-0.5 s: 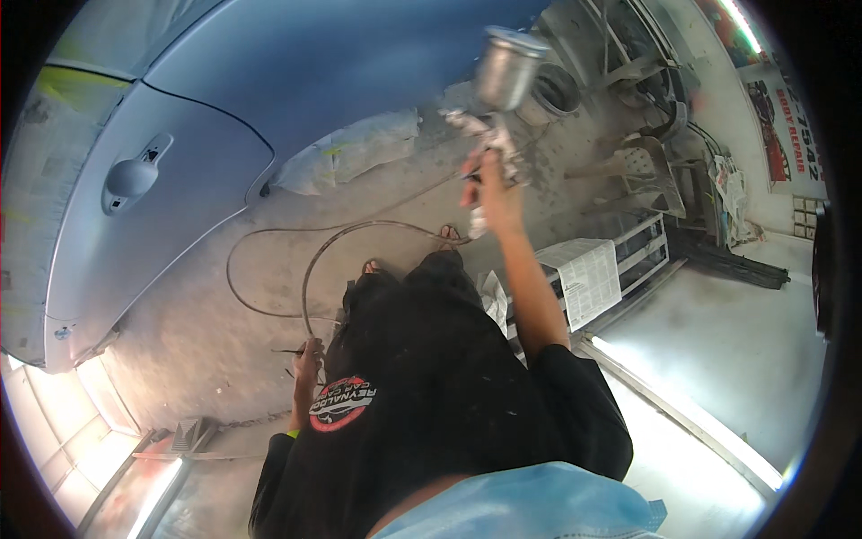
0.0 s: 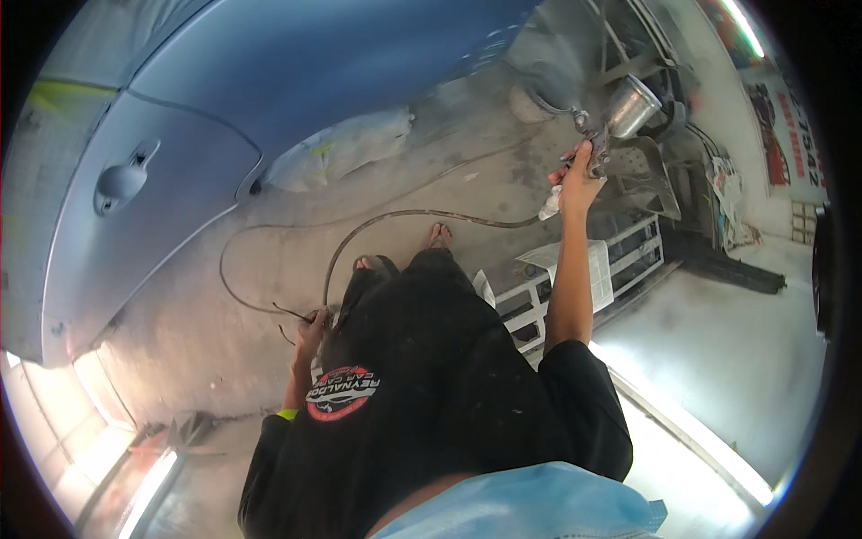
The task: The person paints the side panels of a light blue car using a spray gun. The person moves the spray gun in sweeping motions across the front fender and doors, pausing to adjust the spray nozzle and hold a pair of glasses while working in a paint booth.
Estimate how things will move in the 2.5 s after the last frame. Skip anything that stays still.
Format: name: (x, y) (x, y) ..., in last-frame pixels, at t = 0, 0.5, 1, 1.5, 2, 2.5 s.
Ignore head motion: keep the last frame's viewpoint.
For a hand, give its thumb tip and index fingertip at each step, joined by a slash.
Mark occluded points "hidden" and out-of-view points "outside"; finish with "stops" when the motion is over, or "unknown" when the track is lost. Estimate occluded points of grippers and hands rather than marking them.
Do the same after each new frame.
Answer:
silver paint spray gun: (602, 132) (309, 193) (570, 159) (333, 197) (451, 180) (397, 194)
dark air hose: (391, 214) (271, 268) (380, 218) (270, 286) (327, 253) (309, 274)
dark-framed glasses: (299, 323) (279, 376) (288, 337) (277, 387) (275, 375) (272, 386)
left hand: (322, 309)/(330, 317) (284, 353)/(294, 357) (314, 322)/(320, 333) (284, 364)/(296, 368) (293, 354)/(301, 361) (288, 365)/(297, 372)
right hand: (581, 144)/(571, 148) (338, 239)/(340, 231) (550, 171)/(536, 172) (340, 239)/(348, 230) (434, 213)/(440, 213) (389, 227)/(400, 218)

